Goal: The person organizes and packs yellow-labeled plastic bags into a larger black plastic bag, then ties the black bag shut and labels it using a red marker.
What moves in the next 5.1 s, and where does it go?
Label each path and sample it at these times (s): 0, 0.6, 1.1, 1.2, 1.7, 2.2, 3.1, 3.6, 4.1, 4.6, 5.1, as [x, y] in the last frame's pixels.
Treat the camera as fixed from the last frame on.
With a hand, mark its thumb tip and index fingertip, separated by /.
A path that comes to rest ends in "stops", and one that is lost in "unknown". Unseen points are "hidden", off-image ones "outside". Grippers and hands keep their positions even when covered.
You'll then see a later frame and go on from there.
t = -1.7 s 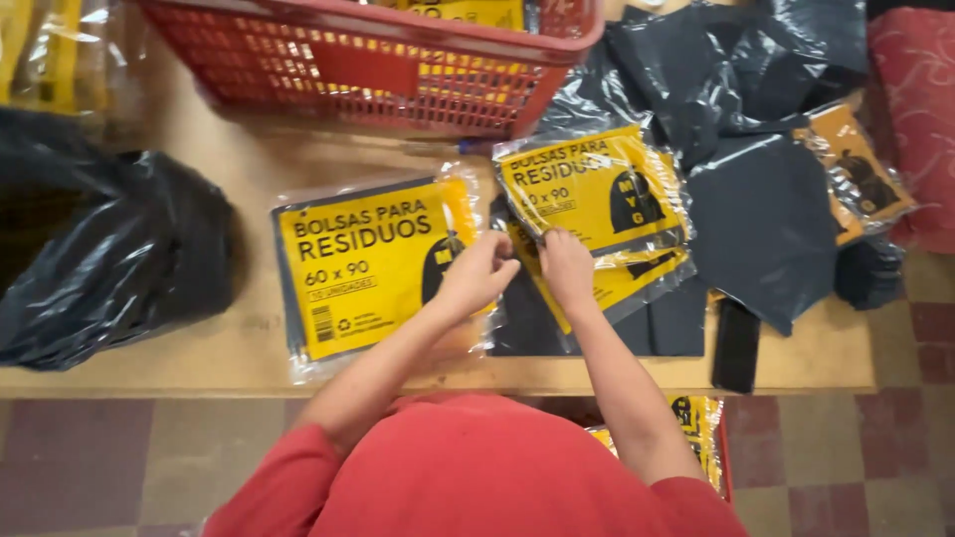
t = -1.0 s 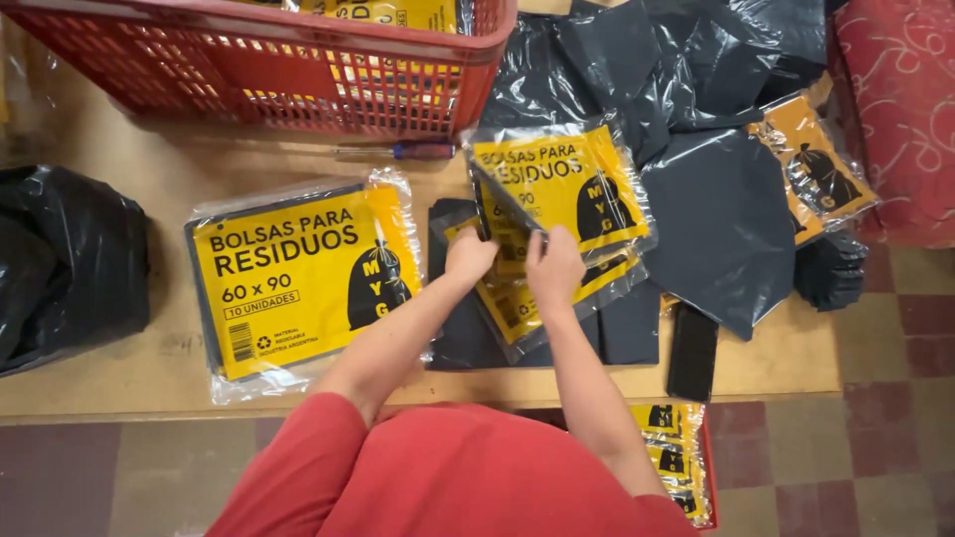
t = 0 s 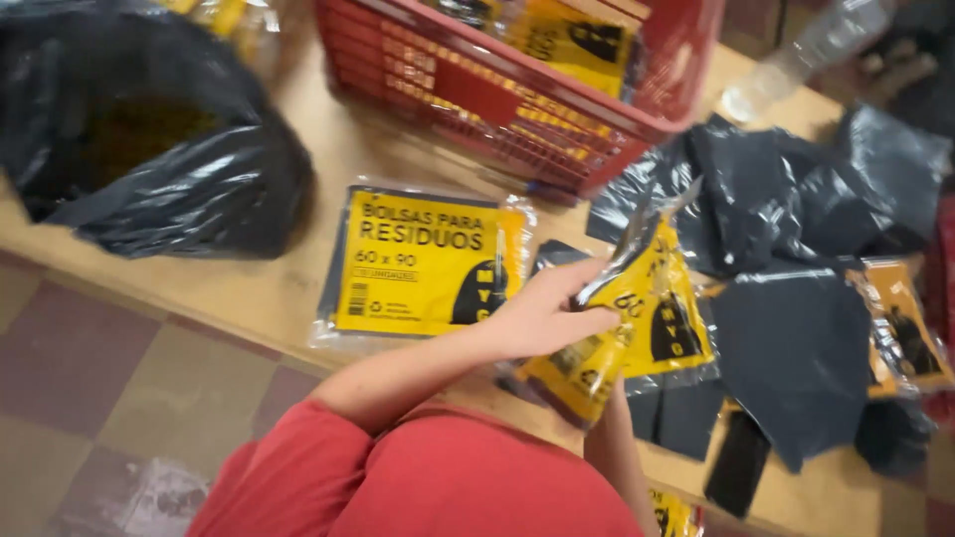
black plastic bag: [149, 134] [149, 134] [149, 134] [149, 134] [149, 134] [149, 134] [149, 134] [149, 134] [149, 134] [264, 123] [294, 126]
stack of yellow-labeled bag packs: [422, 265] [429, 267] [409, 265] [410, 273] [400, 297] [387, 318] [141, 404] [64, 191] [157, 216] [174, 222] [174, 209]
yellow-labeled 60x90 bag pack: [585, 355] [429, 254] [411, 256] [412, 264] [401, 290] [382, 315] [125, 409] [43, 190] [149, 210] [171, 218] [174, 204]
yellow-labeled 60x90 bag pack: [660, 306] [625, 316] stops
left hand: [621, 310]/[618, 278] [358, 258]/[339, 246] [364, 259]/[345, 246] [358, 267]/[342, 247] [269, 283]/[255, 282] [336, 351]/[315, 357] [95, 434]/[120, 393] outside [131, 110]/[162, 144] [202, 72]/[228, 81] [187, 107]/[204, 110]
right hand: [613, 304]/[601, 302] [510, 248]/[520, 252] [460, 255]/[466, 279] [471, 277]/[470, 293] [461, 233]/[492, 216] [341, 278]/[409, 264] [120, 429]/[145, 395] [89, 252]/[135, 227] [160, 248]/[182, 243] [156, 245]/[187, 262] [171, 227]/[203, 240]

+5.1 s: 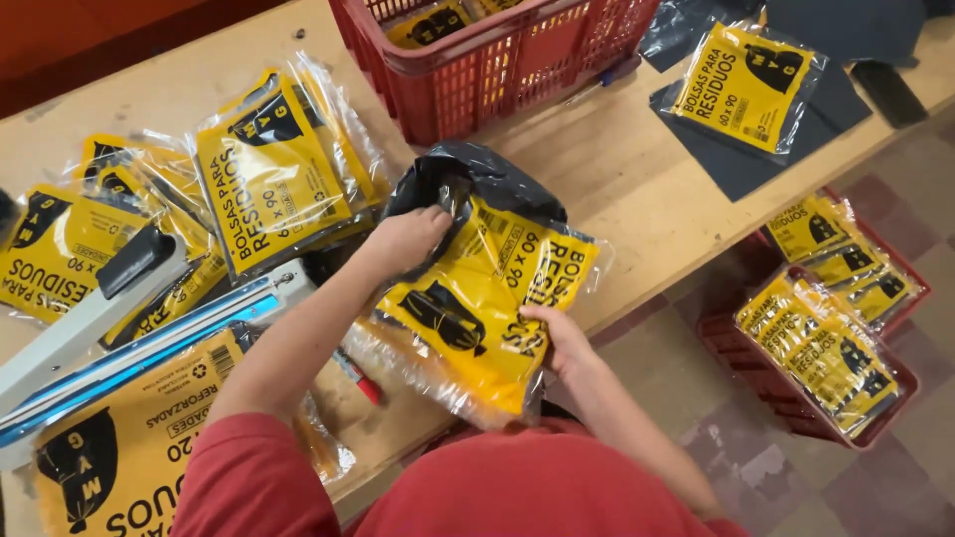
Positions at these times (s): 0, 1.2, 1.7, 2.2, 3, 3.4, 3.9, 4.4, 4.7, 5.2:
black plastic bag: [470, 191] [442, 221] [445, 206] [449, 230] [461, 269] [487, 249] [498, 252] [485, 251] [484, 226] [479, 233]
stack of yellow-labeled bag packs: [485, 306] [470, 305] [445, 278] [430, 282] [409, 297] [410, 304] [419, 313] [412, 313] [403, 308] [391, 318]
yellow-labeled 60x90 bag pack: [485, 301] [470, 300] [447, 270] [434, 277] [412, 297] [416, 300] [426, 306] [421, 302] [412, 296] [403, 306]
left hand: [432, 236]/[441, 227] [394, 352]/[389, 316] [462, 396]/[463, 394] [487, 389]/[470, 382] [542, 236]/[533, 226] [543, 236]/[539, 234] [523, 224]/[521, 218] [482, 225]/[470, 222] [460, 229]/[445, 215] [461, 230]/[444, 213]
right hand: [517, 304]/[520, 304] [513, 300]/[506, 303] [469, 257]/[506, 268] [471, 295]/[501, 275] [544, 280]/[542, 268] [564, 223]/[571, 221] [526, 187]/[505, 199] [442, 174]/[450, 182] [415, 146]/[427, 156] [452, 150]/[451, 157]

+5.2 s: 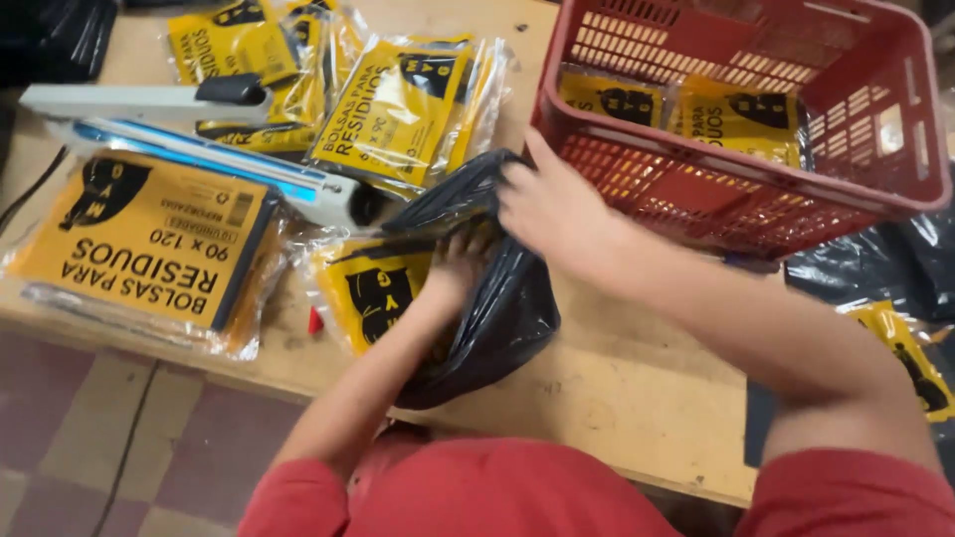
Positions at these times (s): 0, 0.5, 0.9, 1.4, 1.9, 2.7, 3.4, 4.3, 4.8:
black plastic bag: [480, 291] [458, 302] [529, 283] [562, 272] [563, 280] [581, 271] [656, 318] [634, 318] [614, 306]
stack of yellow-labeled bag packs: [380, 291] [433, 293] [508, 283] [522, 275] [578, 271] [603, 282] [603, 282] [630, 315] [645, 344]
yellow-labeled 60x90 bag pack: [388, 291] [428, 298] [512, 285] [531, 274] [582, 269] [606, 284] [606, 284] [632, 316] [645, 344]
left hand: [488, 276]/[490, 252] [378, 212]/[376, 218] [460, 162]/[469, 171] [483, 239]/[462, 255] [479, 259]/[477, 282] [495, 250]/[484, 246] [707, 404]/[682, 403] [667, 358]/[674, 336] [602, 281]/[606, 275]
right hand: [508, 212]/[506, 216] [533, 334]/[541, 349] [654, 313]/[642, 312] [567, 278]/[552, 262] [472, 287]/[500, 285] [516, 404]/[546, 322] [747, 373]/[748, 386] [756, 372]/[764, 378] [694, 362]/[679, 358]

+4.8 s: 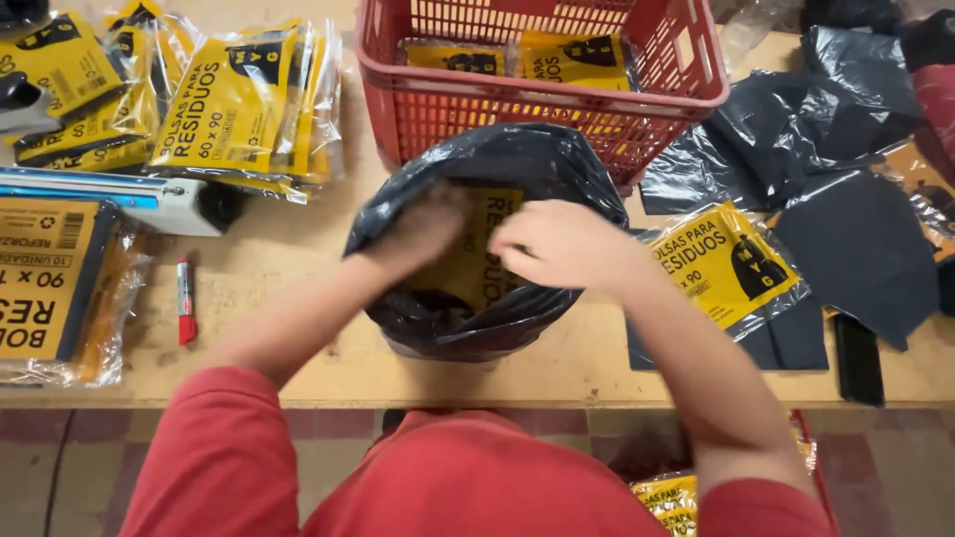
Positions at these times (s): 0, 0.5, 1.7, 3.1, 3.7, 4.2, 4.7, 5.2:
black plastic bag: [477, 242] [449, 229] [458, 267] [459, 262] [458, 265] [454, 268] [452, 276] [454, 276]
stack of yellow-labeled bag packs: [466, 251] [425, 240] hidden hidden hidden hidden hidden hidden
yellow-labeled 60x90 bag pack: [466, 251] [425, 240] hidden hidden hidden hidden hidden hidden
purple-handled screwdriver: hidden [585, 187] [585, 187] [585, 187] [591, 198] [505, 166] [480, 163] [503, 326]
left hand: [460, 220]/[464, 214] [381, 201]/[384, 180] [463, 248]/[460, 212] [450, 252]/[457, 251] [450, 252]/[457, 246] [456, 248]/[462, 236] [450, 247]/[456, 236] [441, 243]/[449, 234]
right hand: [508, 255]/[501, 257] [438, 262]/[430, 209] [473, 238]/[476, 203] [602, 160]/[595, 159] [597, 204]/[601, 183] [518, 126]/[525, 126] [476, 134]/[497, 119] [505, 356]/[513, 308]

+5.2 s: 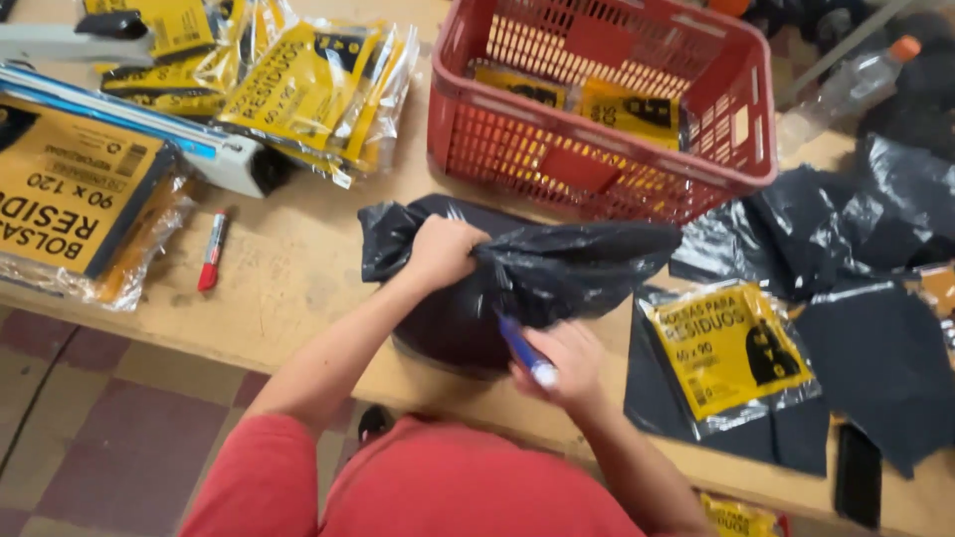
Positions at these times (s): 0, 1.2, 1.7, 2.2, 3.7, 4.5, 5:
purple-handled screwdriver: [518, 343] [598, 244] stops
left hand: [473, 251]/[483, 245] [467, 272]/[483, 257] [478, 261]/[477, 265] [439, 250]/[428, 260] [444, 272]/[442, 270] [439, 269]/[418, 268] [440, 252]/[396, 212]
right hand: [513, 373]/[531, 328] [584, 292]/[591, 279] [503, 284]/[500, 265] [515, 290]/[512, 281] [500, 288]/[506, 268] [510, 279]/[521, 283] [512, 262]/[553, 257]

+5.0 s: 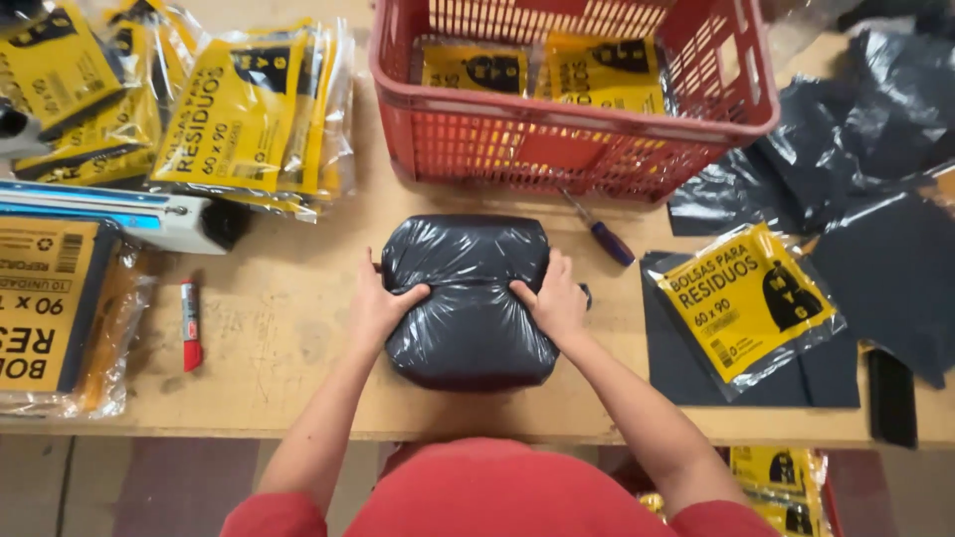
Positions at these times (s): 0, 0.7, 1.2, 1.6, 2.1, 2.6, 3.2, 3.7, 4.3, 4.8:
black plastic bag: [469, 301] [470, 347] [468, 352] [465, 353] [450, 356] [452, 353] [455, 352] [459, 359] [461, 360] [458, 353]
left hand: [429, 284]/[372, 247] [431, 314]/[403, 321] [514, 412]/[498, 417] [523, 347]/[526, 356] [441, 336]/[433, 336] [455, 347]/[472, 323] [445, 332]/[456, 327] [468, 339]/[482, 338] [457, 351]/[462, 353] [457, 370]/[467, 367]
right hand: [508, 277]/[550, 257] [526, 366]/[520, 375] [452, 298]/[448, 315] [416, 333]/[427, 352] [459, 334]/[466, 341] [460, 332]/[461, 341] [465, 340]/[470, 344] [479, 338]/[477, 349] [479, 340]/[495, 330] [475, 313]/[474, 326]

